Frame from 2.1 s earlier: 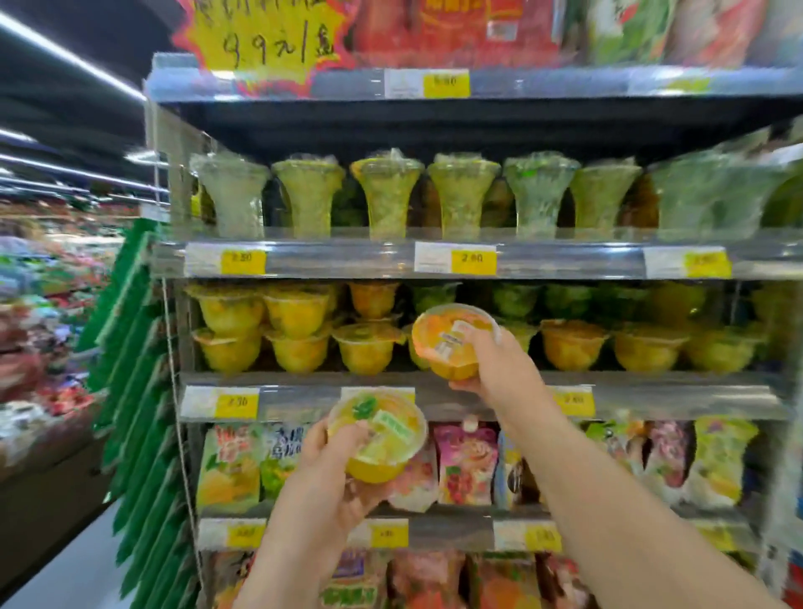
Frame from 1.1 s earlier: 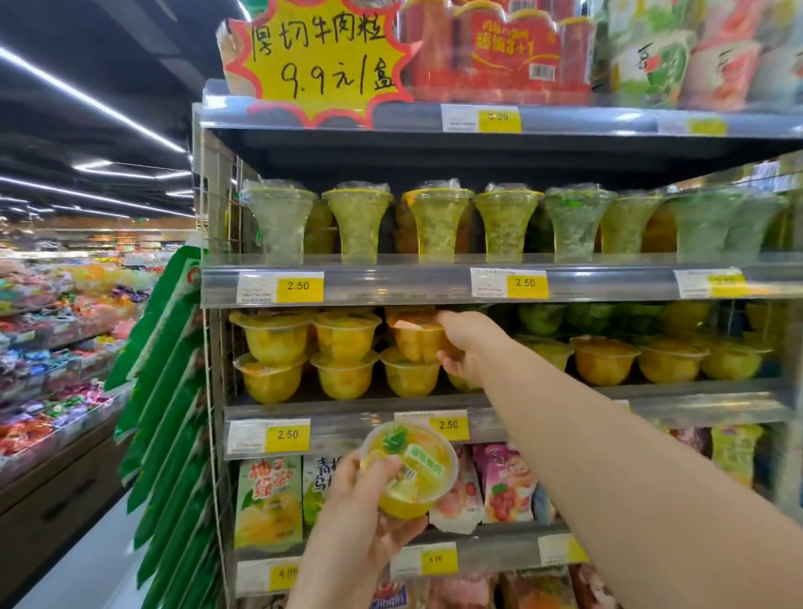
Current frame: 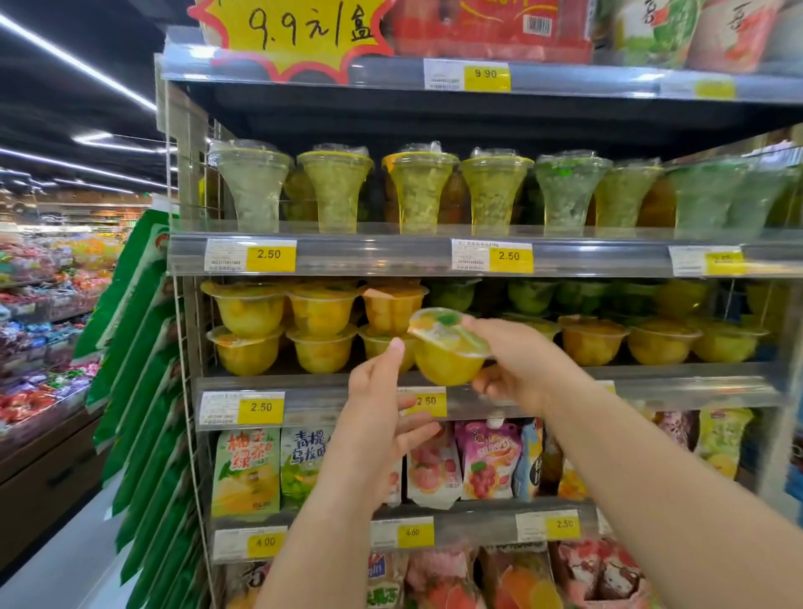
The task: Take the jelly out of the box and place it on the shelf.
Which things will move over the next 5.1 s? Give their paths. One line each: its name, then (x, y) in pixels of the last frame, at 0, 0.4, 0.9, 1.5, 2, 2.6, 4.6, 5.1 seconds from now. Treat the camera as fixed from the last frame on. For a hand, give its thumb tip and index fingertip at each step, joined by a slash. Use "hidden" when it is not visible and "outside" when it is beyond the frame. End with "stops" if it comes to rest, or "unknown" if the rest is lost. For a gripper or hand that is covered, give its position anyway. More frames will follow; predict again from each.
yellow jelly cup: (448, 347) (466, 303) stops
yellow jelly cup: hidden hidden hidden outside outside outside (610, 444) (559, 299)
yellow jelly cup: hidden hidden hidden outside outside hidden (516, 498) (516, 461)
left hand: (402, 338)/(405, 351) (379, 382)/(379, 389) (388, 393)/(393, 398) outside outside outside (511, 474)/(491, 479) unknown
right hand: (458, 317)/(452, 338) (477, 284)/(475, 295) (507, 301)/(516, 296) outside outside outside (584, 469)/(610, 391) (549, 292)/(551, 280)

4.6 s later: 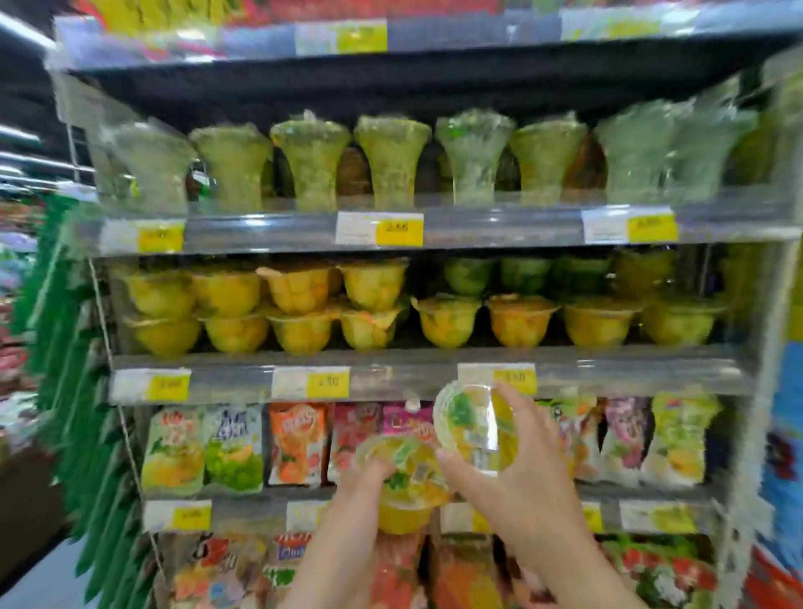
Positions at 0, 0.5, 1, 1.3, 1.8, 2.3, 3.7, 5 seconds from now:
yellow jelly cup: (477, 424) (462, 277) (452, 277) stops
yellow jelly cup: (401, 481) (405, 444) (409, 408) (439, 384) (516, 329) (525, 277) hidden hidden
right hand: (435, 449)/(491, 369) (440, 266)/(461, 255) (426, 277)/(447, 255) (481, 310)/(490, 267) (507, 348)/(504, 298) (512, 280)/(521, 252) outside outside

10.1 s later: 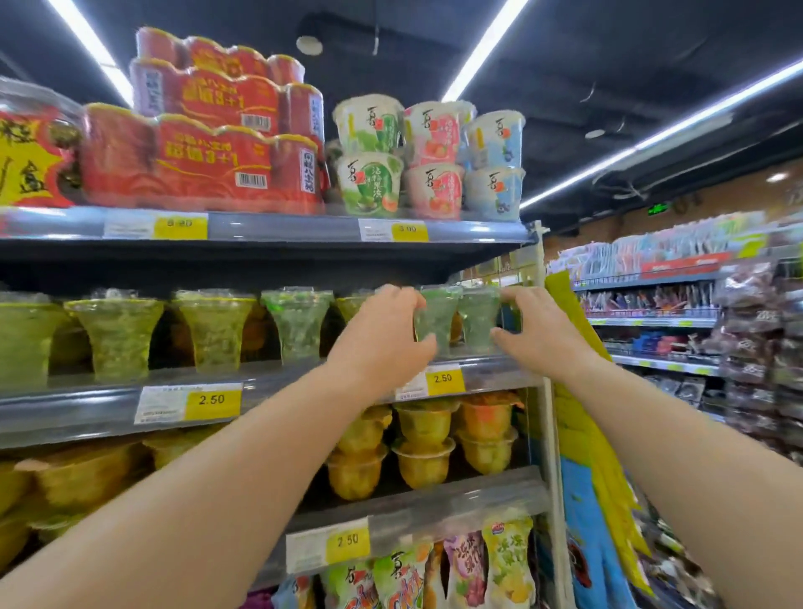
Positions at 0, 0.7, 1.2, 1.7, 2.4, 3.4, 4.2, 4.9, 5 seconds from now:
tall pale green jelly cup: (479, 316) (491, 318) (495, 316) (504, 309) (504, 309) (504, 309) (504, 309) hidden hidden
tall pale green jelly cup: (435, 318) (445, 321) (452, 319) (434, 327) stops
tall yellow jelly cup: (354, 305) (354, 305) (354, 305) (354, 305) (376, 324) (384, 317) stops
tall yellow jelly cup: (117, 335) (117, 335) (117, 335) (117, 335) (117, 335) (115, 336) (89, 327) stops
left hand: (437, 327)/(427, 292) (458, 296)/(454, 276) (463, 295)/(455, 273) (321, 312)/(304, 273) (308, 314)/(302, 279) (101, 313)/(109, 288) (19, 338)/(23, 257) outside outside
right hand: (489, 326)/(498, 286) (487, 301)/(482, 273) (490, 303)/(487, 269) (369, 299)/(370, 255) (388, 291)/(359, 277) (227, 314)/(203, 285) (49, 315)/(74, 256) (9, 301)/outside (6, 300)/outside

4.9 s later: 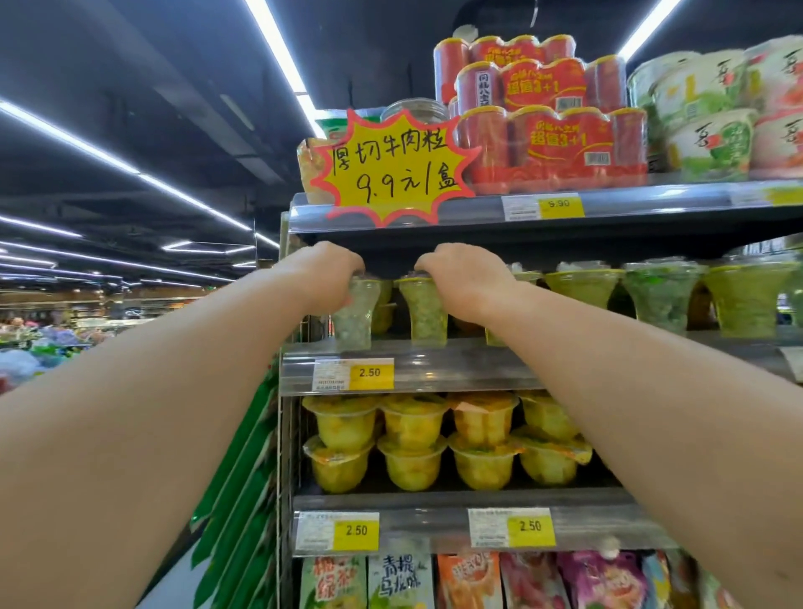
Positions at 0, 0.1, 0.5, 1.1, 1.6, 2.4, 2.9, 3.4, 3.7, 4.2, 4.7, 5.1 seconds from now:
left hand: (345, 287)/(361, 266) (343, 289)/(360, 265) (349, 298)/(361, 258) (350, 451)/(331, 406) (358, 429)/(338, 401) (365, 456)/(323, 401) (416, 473)/(371, 410) (526, 458)/(462, 421) (524, 453)/(455, 412) (529, 458)/(453, 407) (650, 448)/(614, 430) (696, 442)/(604, 402)
right hand: (446, 276)/(421, 264) (448, 276)/(421, 265) (431, 291)/(412, 256) (407, 434)/(419, 402) (385, 442)/(408, 387) (385, 459)/(399, 402) (467, 454)/(483, 421) (543, 456)/(583, 412) (533, 453)/(567, 402) (538, 462)/(579, 402) (683, 434)/(694, 426) (705, 443)/(736, 409)

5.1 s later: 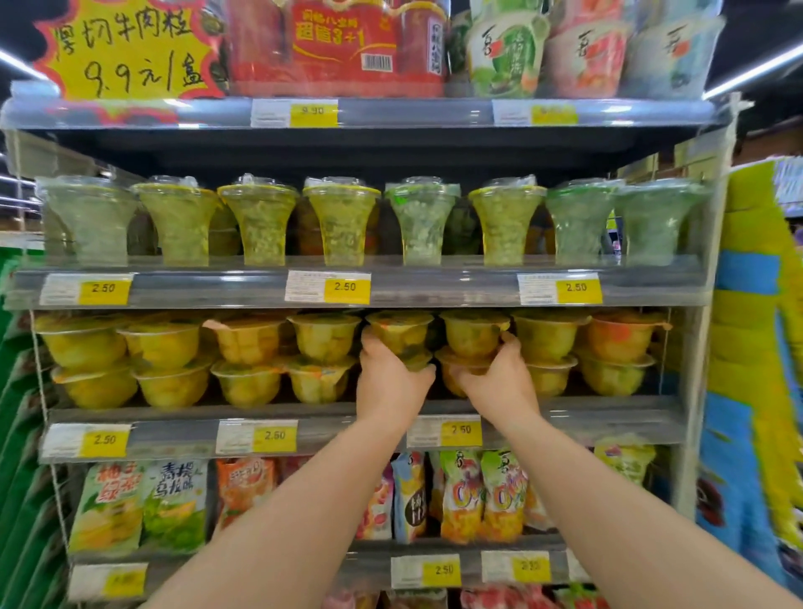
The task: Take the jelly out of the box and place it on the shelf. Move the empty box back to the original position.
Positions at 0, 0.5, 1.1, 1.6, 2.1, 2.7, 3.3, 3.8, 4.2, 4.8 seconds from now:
left hand: (436, 361)/(371, 325) (430, 361)/(366, 329) (442, 378)/(375, 335) (550, 370)/(516, 350) (581, 371)/(520, 321) (581, 374)/(521, 324) (526, 380)/(514, 384) (362, 576)/(346, 591) outside outside
right hand: (449, 363)/(497, 333) (450, 372)/(489, 334) (472, 366)/(512, 318) (591, 352)/(621, 335) (597, 362)/(644, 324) (602, 370)/(640, 330) (583, 371)/(585, 376) (446, 589)/outside outside outside

